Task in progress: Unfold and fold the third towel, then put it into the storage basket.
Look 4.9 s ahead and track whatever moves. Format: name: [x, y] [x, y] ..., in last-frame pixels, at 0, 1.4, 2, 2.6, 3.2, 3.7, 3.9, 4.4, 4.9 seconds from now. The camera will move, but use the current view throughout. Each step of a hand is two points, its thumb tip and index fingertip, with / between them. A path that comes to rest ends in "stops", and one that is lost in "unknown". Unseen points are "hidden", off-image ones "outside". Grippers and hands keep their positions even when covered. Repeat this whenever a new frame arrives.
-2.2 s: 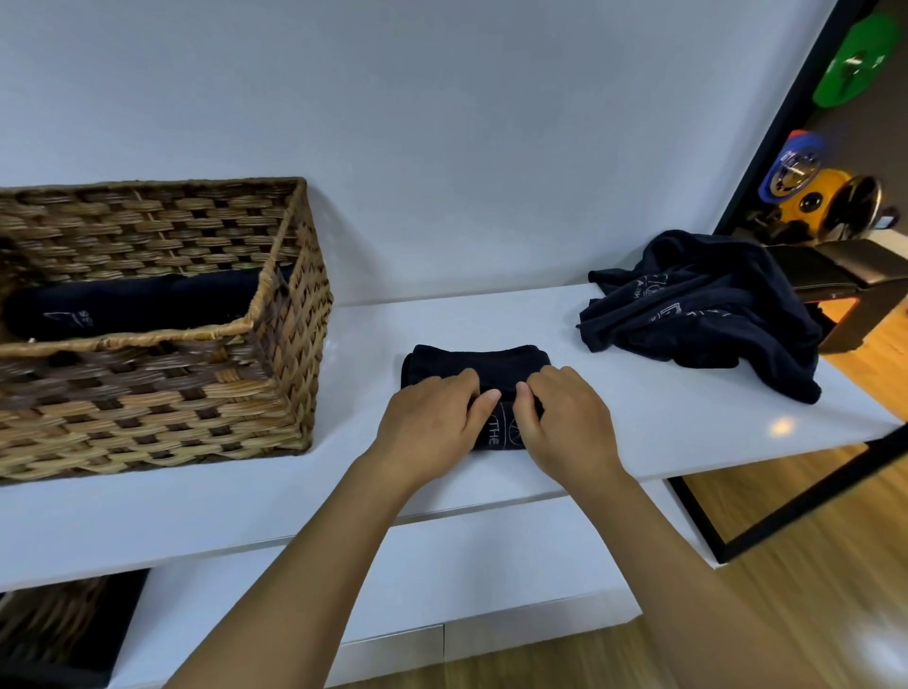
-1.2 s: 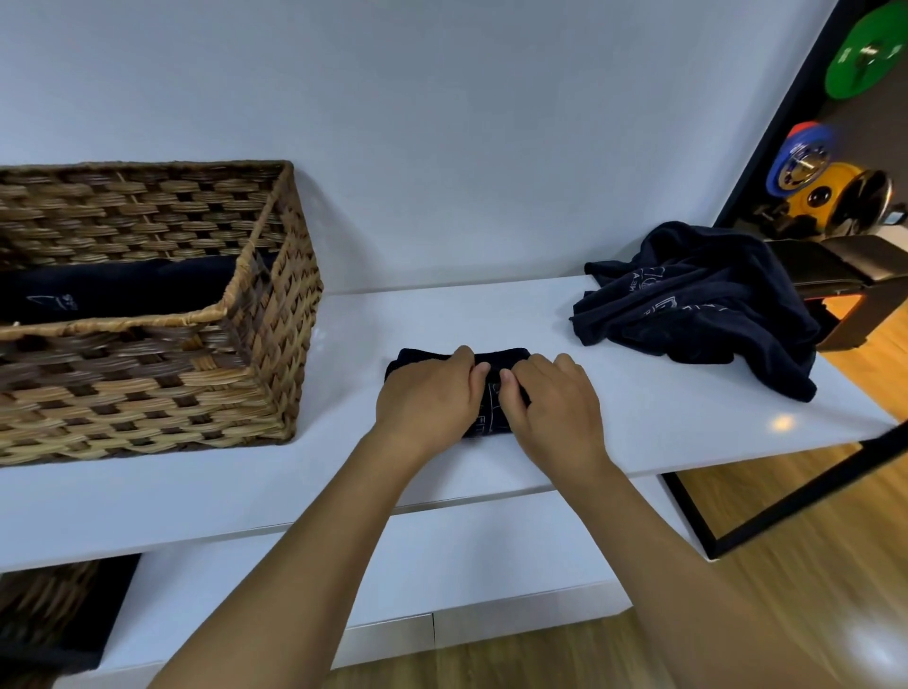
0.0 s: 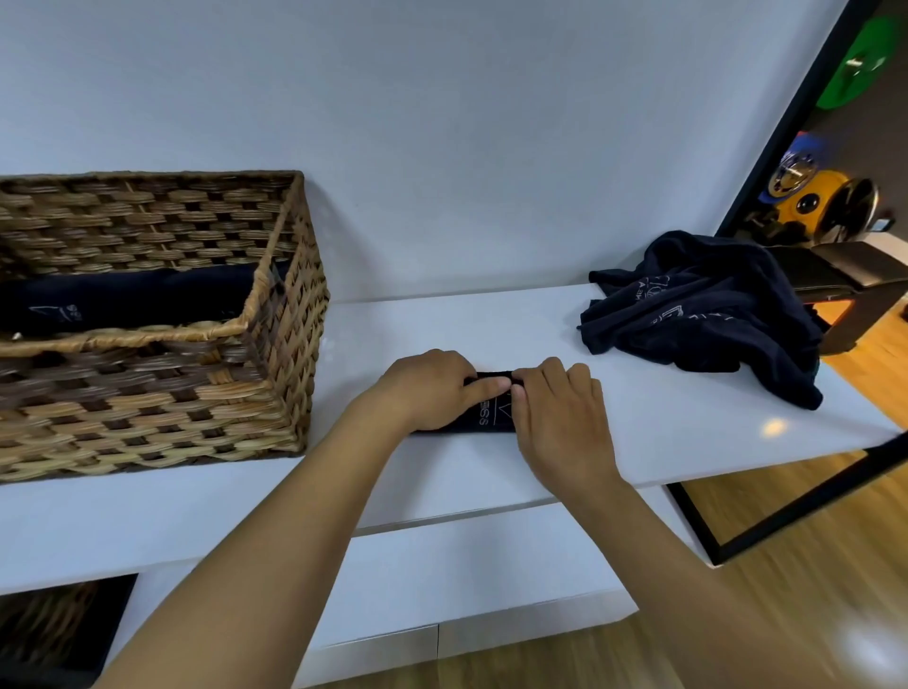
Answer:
dark navy rolled towel: [480, 405] [487, 163] outside outside [31, 327] [37, 329] [48, 326] [35, 318] outside
left hand: [506, 374]/[454, 402] [476, 211]/[473, 204] [43, 77]/outside [22, 305]/[11, 259] [5, 350]/[42, 288] [14, 347]/[48, 305] [19, 349]/[55, 309] [41, 324]/[72, 271] [45, 166]/[39, 77]
right hand: [525, 382]/[527, 391] [492, 226]/[481, 195] [48, 68]/[49, 46] [55, 294]/[85, 244] [100, 351]/[142, 307] [105, 359]/[128, 293] [111, 360]/[134, 298] [104, 328]/[109, 269] [107, 183]/[123, 111]

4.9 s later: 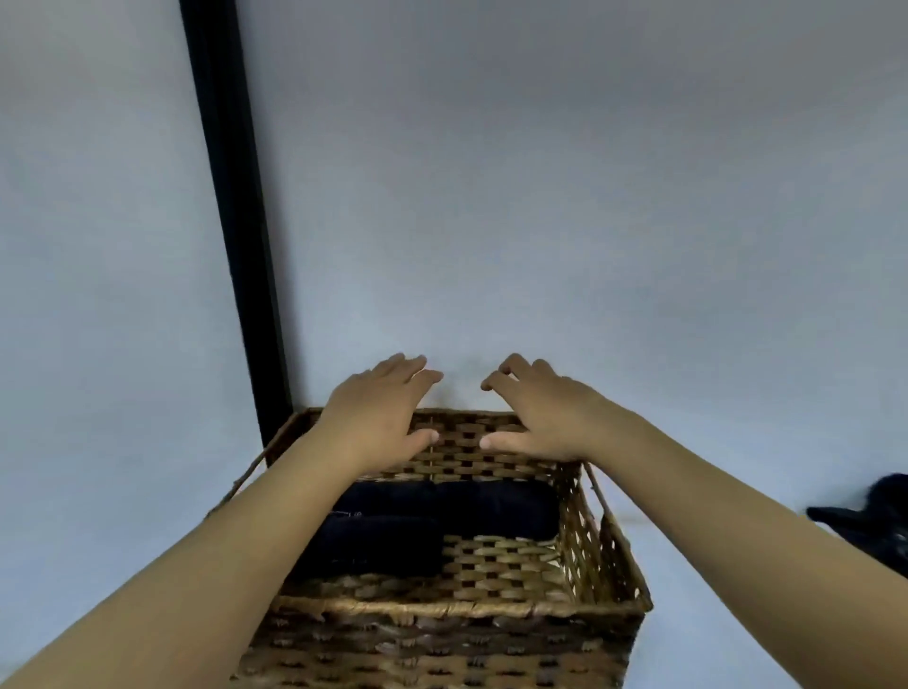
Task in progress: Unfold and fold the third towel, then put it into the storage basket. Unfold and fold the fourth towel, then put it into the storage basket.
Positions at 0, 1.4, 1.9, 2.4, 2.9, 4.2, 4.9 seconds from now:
dark navy towel with white logo: [877, 523] outside outside [806, 358] [713, 332] [700, 409] [738, 617]
left hand: [441, 426]/[442, 364] outside outside outside/[900, 231] [803, 185]/[786, 211] [765, 323]/[763, 308] [725, 577]/[713, 581]
right hand: [480, 440]/[481, 383] outside outside outside outside [849, 354]/[872, 358] [823, 582]/[808, 584]

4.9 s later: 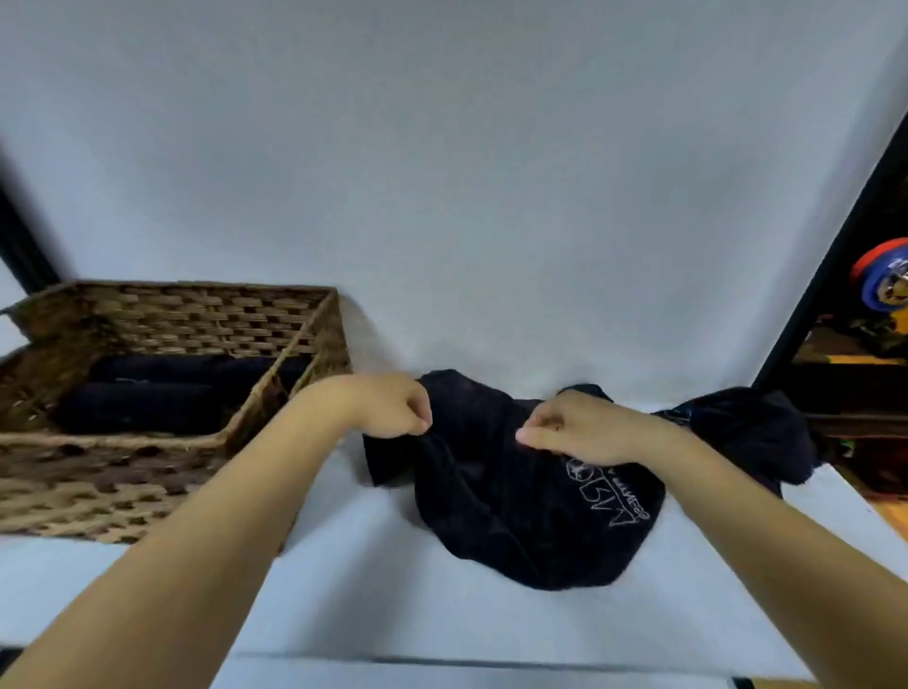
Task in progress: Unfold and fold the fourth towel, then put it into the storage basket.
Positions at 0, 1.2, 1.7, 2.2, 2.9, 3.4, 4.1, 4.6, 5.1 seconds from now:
dark navy towel with white logo: [518, 483] [416, 554] outside outside outside outside outside outside outside
left hand: [427, 438]/[426, 442] [233, 569]/[251, 574] outside outside outside outside outside outside outside
right hand: [517, 444]/[527, 449] [465, 466]/[470, 481] outside outside outside outside outside outside outside

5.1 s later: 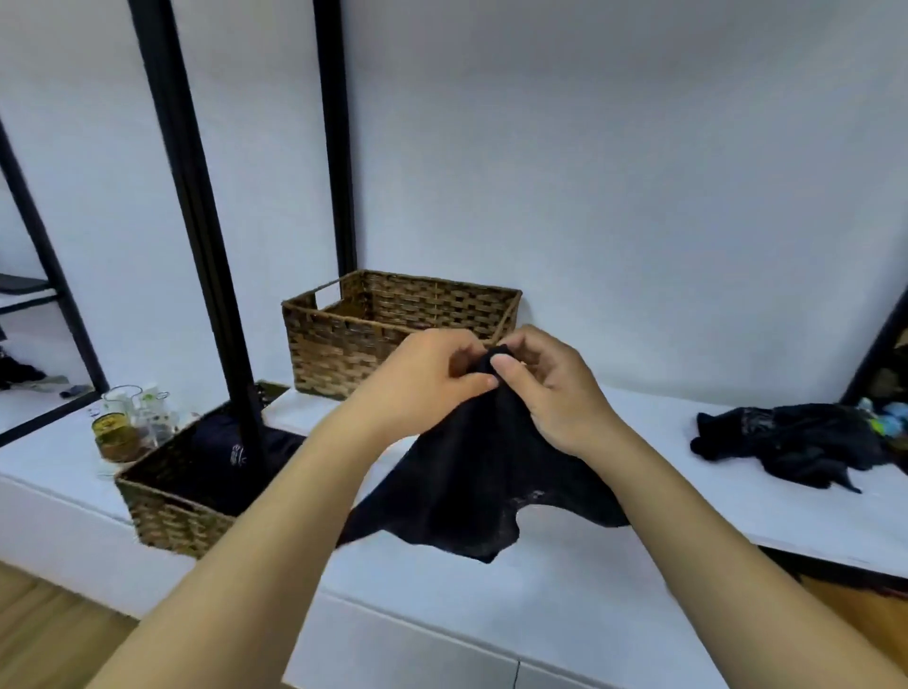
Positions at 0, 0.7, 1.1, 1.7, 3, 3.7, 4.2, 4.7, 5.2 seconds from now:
dark navy towel with white logo: [475, 469] [617, 389] [645, 397] [637, 423] [605, 410] [575, 337] [633, 354] [665, 370] [665, 358]
left hand: [498, 379]/[492, 373] [603, 206]/[603, 217] [585, 304]/[576, 301] [654, 354]/[660, 361] [595, 341]/[596, 343] [505, 226]/[513, 227] [537, 207]/[521, 213] [540, 247]/[530, 247] [552, 250]/[542, 245]
right hand: [496, 358]/[495, 367] [707, 405]/[713, 414] [723, 364]/[722, 383] [670, 370]/[662, 343] [615, 362]/[637, 369] [724, 315]/[736, 323] [815, 278]/[836, 300] [857, 294]/[859, 302] [837, 275]/[830, 283]

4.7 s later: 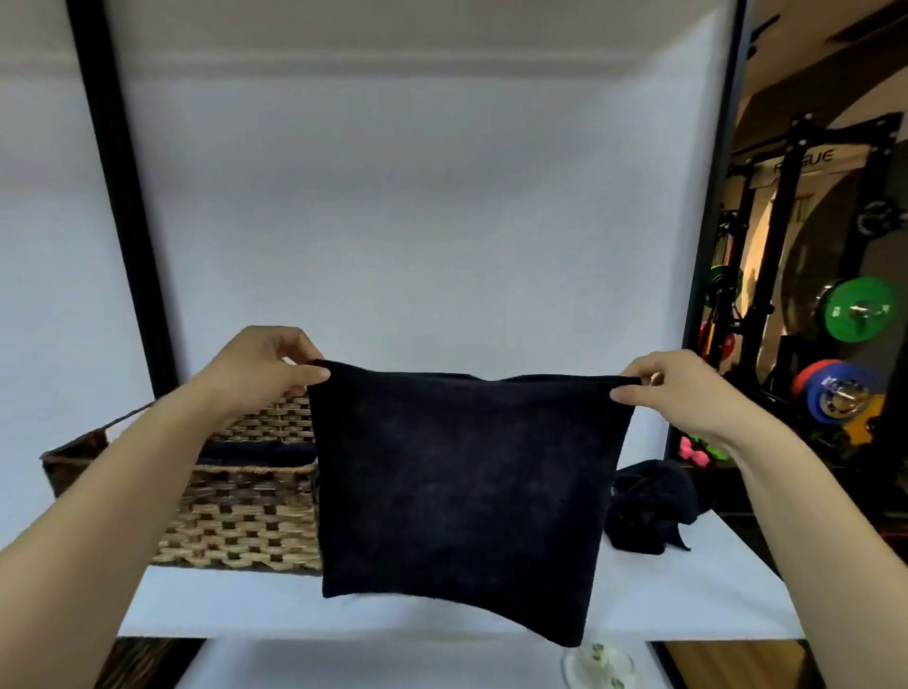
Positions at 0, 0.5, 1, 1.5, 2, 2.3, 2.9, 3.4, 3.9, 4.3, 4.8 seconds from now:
dark navy towel with white logo: [465, 490] [483, 463] [499, 390] [485, 545] [459, 524] [440, 529] [450, 519] [457, 522] [452, 477] [459, 481] [464, 484]
left hand: [327, 373]/[317, 374] [360, 364]/[349, 361] [389, 376]/[382, 375] [359, 615]/[366, 605] [414, 523]/[427, 514] [414, 521]/[419, 511] [418, 506]/[431, 495] [421, 511]/[427, 506] [415, 372]/[414, 376] [395, 364]/[397, 361] [402, 366]/[400, 361]
right hand: [614, 388]/[617, 396] [611, 362]/[609, 370] [622, 370]/[619, 384] [630, 609]/[638, 625] [449, 494]/[441, 489] [433, 513]/[421, 502] [478, 561]/[469, 557] [492, 579]/[525, 598] [527, 391]/[529, 402] [523, 381]/[537, 372] [522, 368]/[519, 366]

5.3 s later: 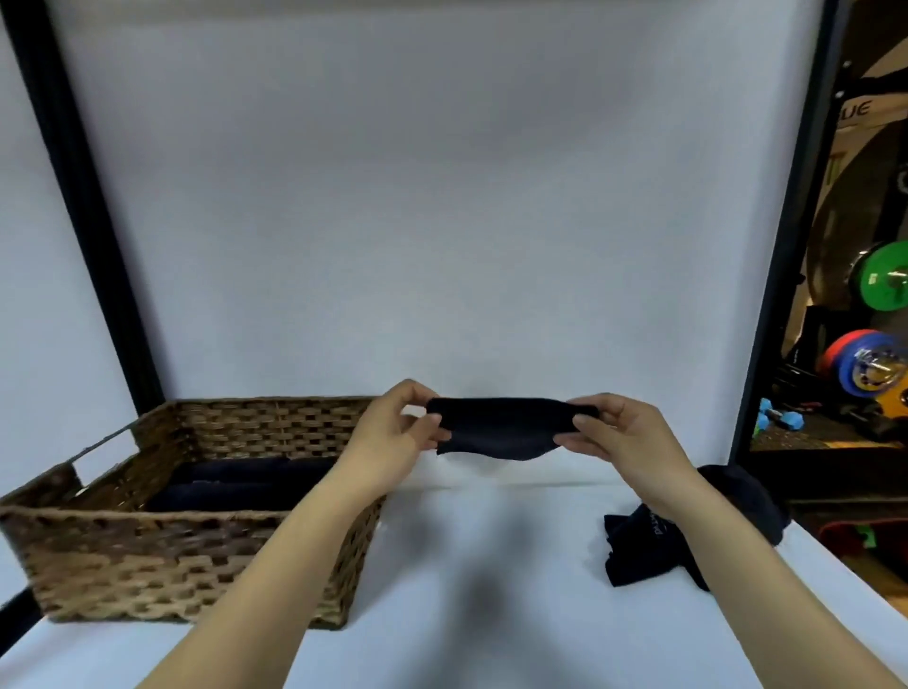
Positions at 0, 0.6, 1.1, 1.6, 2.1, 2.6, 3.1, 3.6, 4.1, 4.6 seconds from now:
dark navy towel with white logo: [504, 426] [493, 619] [493, 601] [493, 592] [492, 588] [495, 589] [494, 582] [488, 594] stops
left hand: [434, 419]/[441, 414] outside/[463, 688] outside/[439, 686] [440, 646]/[422, 634] outside/[533, 655] [474, 685]/[481, 652] [447, 668]/[461, 631] [442, 612]/[440, 637] [481, 677]/[486, 630] [452, 621]/[458, 635]
right hand: [579, 424]/[567, 415] outside outside/[566, 684] [552, 636]/[584, 641] [598, 618]/[614, 613] [541, 686]/[531, 642] [555, 656]/[554, 636] [539, 611]/[578, 644] [547, 661]/[536, 620] [527, 614]/[552, 649]

